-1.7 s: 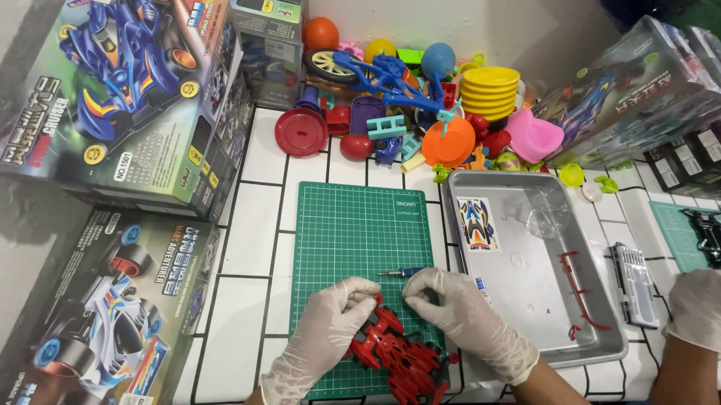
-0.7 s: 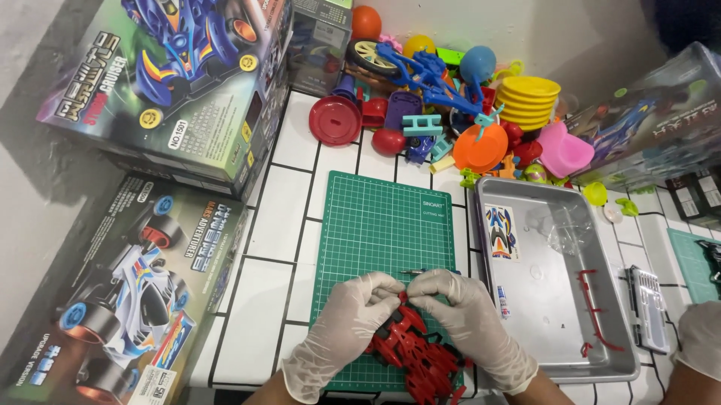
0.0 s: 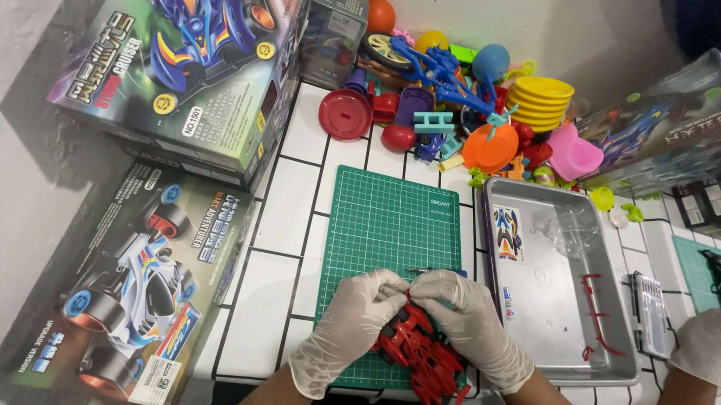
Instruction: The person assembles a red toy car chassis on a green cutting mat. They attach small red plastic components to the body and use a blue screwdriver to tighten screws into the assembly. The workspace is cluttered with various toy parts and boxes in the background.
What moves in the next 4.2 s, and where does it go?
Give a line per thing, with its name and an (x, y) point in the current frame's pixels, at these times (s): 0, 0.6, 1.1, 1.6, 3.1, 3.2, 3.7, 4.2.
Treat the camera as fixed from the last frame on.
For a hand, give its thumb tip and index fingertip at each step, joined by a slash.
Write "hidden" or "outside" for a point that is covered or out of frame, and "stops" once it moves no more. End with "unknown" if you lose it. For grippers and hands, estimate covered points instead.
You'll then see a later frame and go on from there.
right hand: (417, 299)/(412, 295) (416, 296)/(413, 294) (418, 297)/(413, 295) (417, 300)/(411, 296) (416, 292)/(417, 291) (417, 291)/(419, 293) (420, 291)/(430, 300) (426, 286)/(426, 293)

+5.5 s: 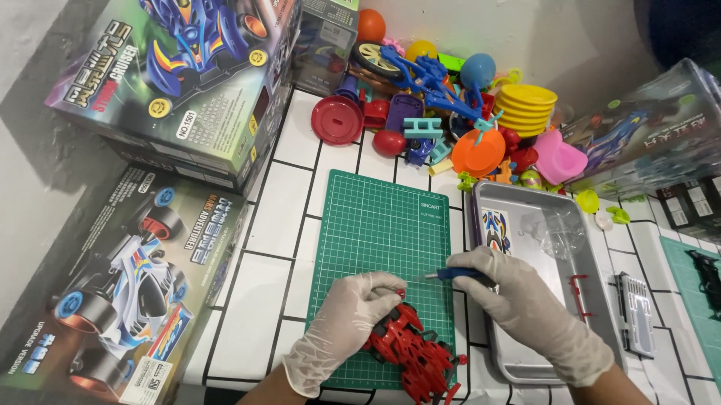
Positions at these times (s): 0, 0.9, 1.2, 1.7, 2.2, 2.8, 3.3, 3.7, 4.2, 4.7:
blue screwdriver: (448, 273) (437, 292) (432, 293) (427, 293) (424, 292) (422, 295) (423, 296) (410, 297) (414, 295) (422, 292)
right hand: (458, 283)/(449, 265) (450, 301)/(439, 279) (441, 306)/(430, 284) (426, 301)/(438, 291) (424, 301)/(435, 288) (415, 305)/(431, 295) (424, 308)/(434, 295) (414, 303)/(444, 300) (413, 302)/(442, 303) (426, 301)/(441, 296)

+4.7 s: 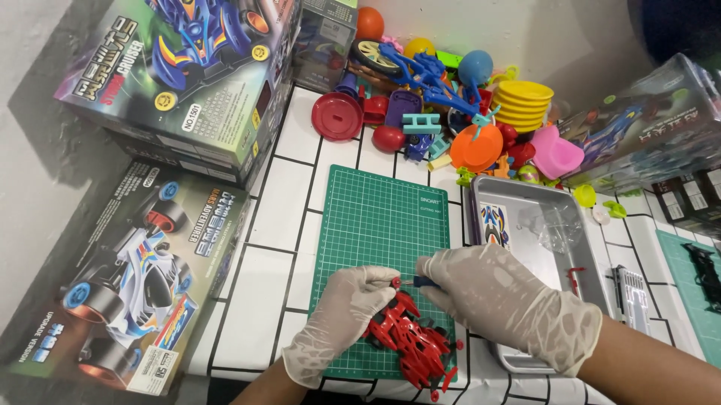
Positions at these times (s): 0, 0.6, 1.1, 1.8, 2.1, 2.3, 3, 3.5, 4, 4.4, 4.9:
blue screwdriver: (420, 281) (414, 281) (413, 277) (411, 281) (402, 282) (404, 286) hidden hidden (414, 281) (425, 273) (439, 262)
right hand: (424, 290)/(439, 285) (413, 288)/(437, 284) (414, 286)/(427, 283) (414, 290)/(423, 282) (407, 288)/(427, 289) (417, 293)/(401, 282) (421, 289)/(423, 289) (411, 284)/(426, 292) (416, 294)/(408, 281) (407, 284)/(425, 292) (422, 283)/(423, 270)

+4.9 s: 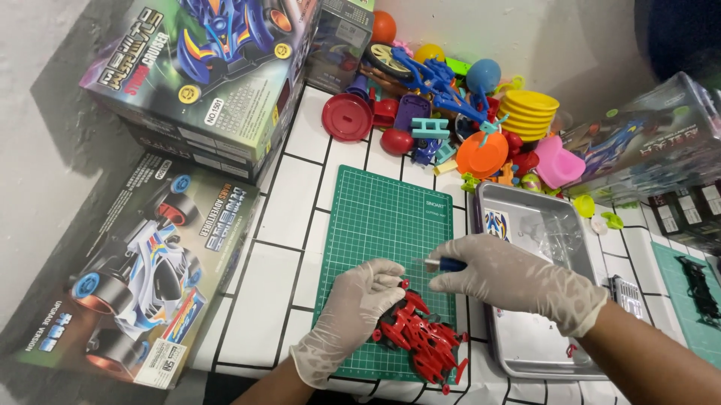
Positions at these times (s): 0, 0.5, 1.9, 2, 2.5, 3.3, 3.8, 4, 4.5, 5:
red toy car chassis: (419, 336) (428, 340) (404, 315) (404, 313) (417, 320) (425, 304) (429, 301) (432, 304) (436, 305) (429, 306)
blue screwdriver: (447, 264) (432, 285) (419, 263) (420, 263) (441, 273) stops
left hand: (404, 293)/(407, 275) (414, 301)/(416, 274) (392, 289)/(380, 245) (393, 292)/(379, 246) (400, 293)/(400, 284) (404, 260)/(411, 259) (421, 295)/(415, 269) (425, 292)/(421, 274) (431, 280)/(430, 267) (424, 272)/(422, 266)
right hand: (428, 284)/(428, 272) (419, 293)/(407, 274) (427, 271)/(423, 254) (426, 272)/(425, 254) (565, 316)/(569, 294) (544, 332)/(543, 323) (550, 329)/(547, 325) (556, 329)/(555, 323) (537, 341)/(538, 337) (457, 358)/(455, 358)

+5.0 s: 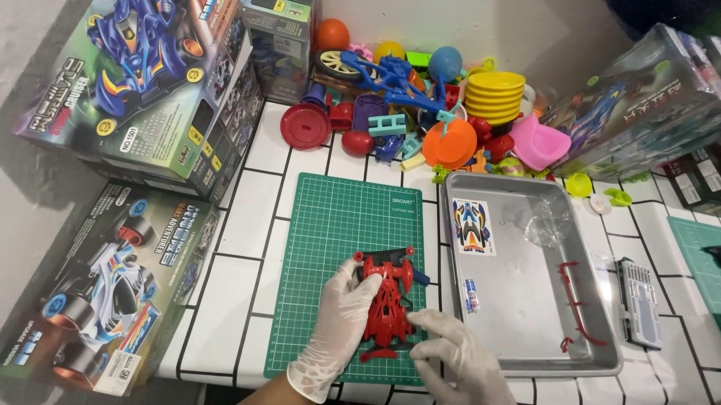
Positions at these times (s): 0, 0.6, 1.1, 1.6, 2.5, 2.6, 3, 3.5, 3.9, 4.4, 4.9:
red toy car chassis: (388, 305) (390, 304) (393, 361) (396, 360) (399, 356) (398, 356) (401, 350) (402, 347) (406, 336) (405, 334) (409, 328)
left hand: (379, 271)/(383, 264) (392, 275)/(393, 268) (414, 335)/(419, 306) (414, 337)/(417, 305) (411, 333)/(412, 302) (410, 331)/(413, 303) (413, 329)/(410, 297) (411, 327)/(414, 299) (413, 326)/(414, 297) (412, 325)/(411, 300) (419, 324)/(407, 290)
right hand: (419, 358)/(414, 357) (412, 356)/(409, 354) (422, 308)/(418, 299) (413, 298)/(405, 293) (419, 304)/(413, 293) (418, 300)/(414, 293) (424, 300)/(415, 284) (428, 303)/(411, 286) (429, 293)/(415, 283) (416, 291)/(413, 286) (418, 292)/(415, 285)

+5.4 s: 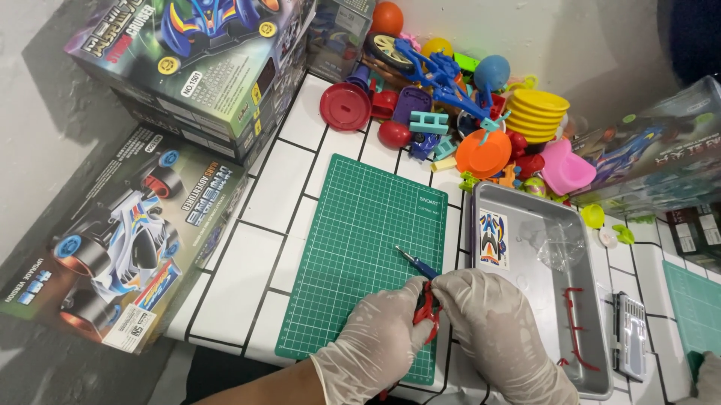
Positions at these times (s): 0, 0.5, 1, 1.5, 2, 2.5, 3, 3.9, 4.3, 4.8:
red toy car chassis: (426, 317) (426, 315) (428, 316) (429, 316) (426, 319) (406, 350) (386, 337) stops
blue screwdriver: (420, 264) (420, 264) (420, 264) (420, 264) (420, 264) (420, 264) (421, 265) (432, 283) stops
left hand: (435, 322)/(419, 281) (434, 321)/(421, 282) (434, 323)/(420, 281) (435, 323)/(421, 282) (433, 324)/(419, 283) (434, 326)/(430, 297) (405, 309)/(389, 271) stops
right hand: (440, 292)/(440, 283) (436, 290)/(436, 284) (436, 291)/(428, 286) (435, 289)/(429, 287) (432, 288)/(425, 284) (433, 295)/(424, 284) (423, 276)/(429, 267) (441, 294)/(435, 272) (439, 294)/(431, 272) (429, 290)/(434, 275)

